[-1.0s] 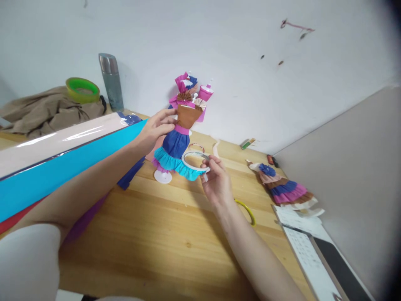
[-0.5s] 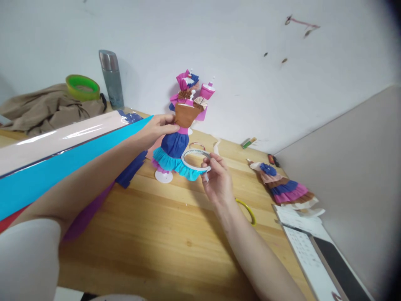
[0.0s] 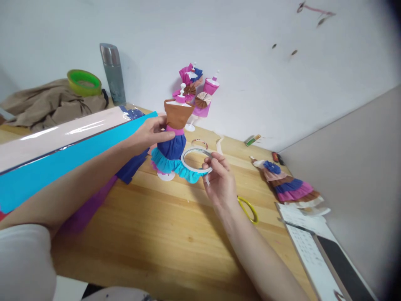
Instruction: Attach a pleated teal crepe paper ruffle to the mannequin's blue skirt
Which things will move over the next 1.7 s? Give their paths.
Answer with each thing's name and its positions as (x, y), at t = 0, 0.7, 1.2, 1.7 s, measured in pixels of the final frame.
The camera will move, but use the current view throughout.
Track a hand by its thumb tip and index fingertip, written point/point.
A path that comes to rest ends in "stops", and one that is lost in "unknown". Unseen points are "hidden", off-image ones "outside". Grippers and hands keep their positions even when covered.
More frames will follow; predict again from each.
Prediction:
mini mannequin with brown bodice and blue skirt: (174, 135) (188, 136) stops
pleated teal crepe paper ruffle: (175, 166) (185, 164) (183, 164) (182, 160)
left hand: (179, 136)/(183, 130) (188, 141)/(192, 123) (164, 142)/(166, 151) (170, 137)/(174, 138)

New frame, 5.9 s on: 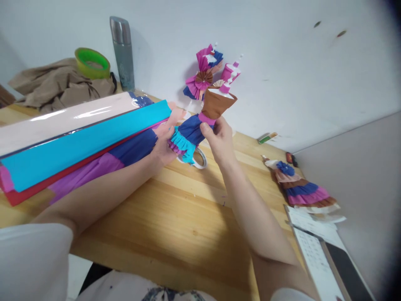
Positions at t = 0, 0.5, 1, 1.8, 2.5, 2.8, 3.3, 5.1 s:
pleated teal crepe paper ruffle: (183, 146) (184, 145) (186, 151) (186, 153) (182, 155) (183, 158) (181, 156) (184, 160)
white tape roll: (198, 158) (198, 158) hidden hidden (189, 181) (193, 187) (182, 177) (189, 186)
left hand: (175, 125)/(187, 120) (174, 124)/(182, 128) (173, 124)/(174, 134) (174, 122)/(171, 135) (173, 123)/(170, 133) stops
right hand: (201, 121)/(200, 118) (192, 158)/(194, 160) (193, 167)/(191, 152) (190, 170)/(187, 146) (185, 173)/(191, 133) (187, 176)/(188, 136) (181, 170)/(180, 147) (183, 174)/(186, 147)

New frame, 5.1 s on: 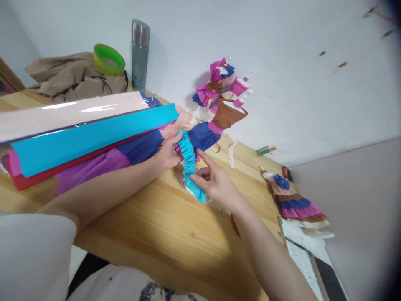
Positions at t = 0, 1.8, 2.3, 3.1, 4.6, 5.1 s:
mini mannequin with brown bodice and blue skirt: hidden (214, 130) (212, 131) (229, 134) (243, 133) (228, 137)
pleated teal crepe paper ruffle: (189, 163) hidden (188, 152) (207, 156) (210, 156) (201, 149)
right hand: (188, 176)/(192, 151) (212, 120)/(212, 121) (209, 123)/(210, 124) (222, 127)/(224, 125) (244, 131)/(239, 124) (227, 135)/(225, 127)

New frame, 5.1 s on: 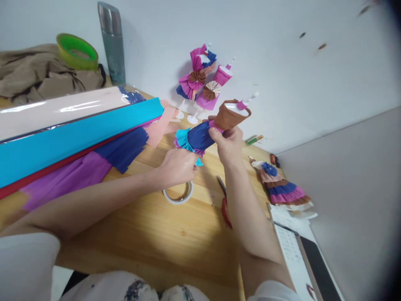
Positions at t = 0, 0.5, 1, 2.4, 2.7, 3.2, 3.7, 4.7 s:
pleated teal crepe paper ruffle: (187, 145) (182, 141) (179, 138) (194, 154) (195, 154) (193, 159) (191, 157) (183, 163)
white tape roll: (177, 188) (177, 188) (177, 188) (181, 185) (184, 185) (202, 198) (202, 196) (202, 202)
left hand: (191, 165)/(192, 165) (192, 160)/(192, 160) (193, 160)/(191, 162) (186, 156)/(181, 158) (188, 156)/(181, 159) (190, 156)/(183, 161) (192, 151)/(186, 154) (190, 151)/(182, 154)
right hand: (209, 129)/(208, 120) (203, 125)/(202, 119) (197, 141)/(199, 129) (168, 207)/(174, 196) (182, 201)/(181, 205) (196, 212)/(214, 222) (195, 206)/(205, 217) (198, 210)/(214, 221)

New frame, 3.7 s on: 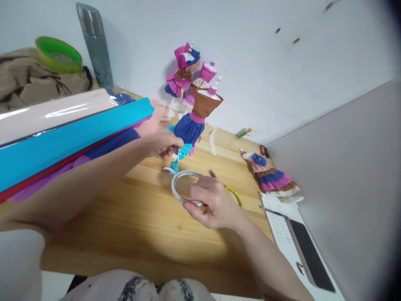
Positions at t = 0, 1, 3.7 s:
pleated teal crepe paper ruffle: (182, 154) (174, 160) (166, 164)
left hand: (182, 148)/(176, 151) (180, 148)/(172, 152) (170, 140)/(170, 146)
right hand: (186, 200)/(196, 209) (191, 203)/(205, 212) (188, 204)/(192, 204)

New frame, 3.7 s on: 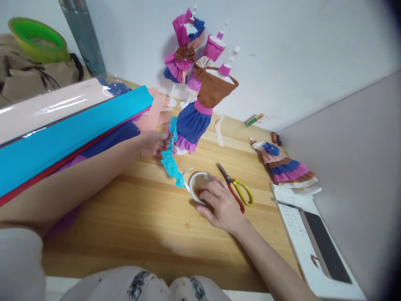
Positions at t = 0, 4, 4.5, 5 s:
pleated teal crepe paper ruffle: (169, 159) (174, 138) (175, 140) (178, 140)
white tape roll: (202, 188) (202, 179) stops
right hand: (195, 202)/(199, 202) (183, 156)/(186, 151) (181, 158)/(184, 156) (181, 155)/(185, 150)

